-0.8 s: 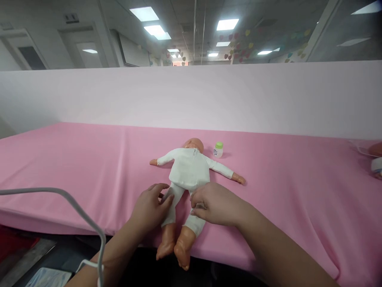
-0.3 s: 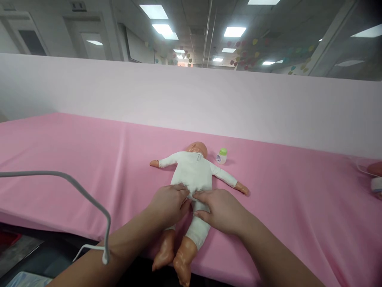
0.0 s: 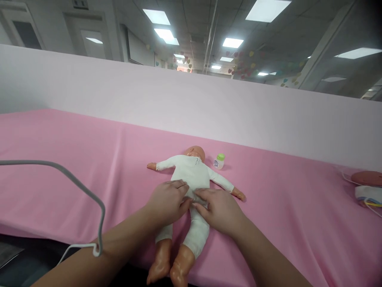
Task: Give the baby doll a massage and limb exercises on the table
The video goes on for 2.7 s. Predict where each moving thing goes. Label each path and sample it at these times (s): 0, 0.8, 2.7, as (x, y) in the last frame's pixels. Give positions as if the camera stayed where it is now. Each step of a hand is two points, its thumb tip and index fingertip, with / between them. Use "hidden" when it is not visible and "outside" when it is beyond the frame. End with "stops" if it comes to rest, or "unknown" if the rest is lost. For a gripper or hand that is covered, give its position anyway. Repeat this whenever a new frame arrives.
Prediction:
left hand: (189, 198)/(188, 192) (193, 193)/(194, 182) unknown
right hand: (197, 204)/(193, 200) (190, 206)/(191, 181) (193, 172)/(195, 161)

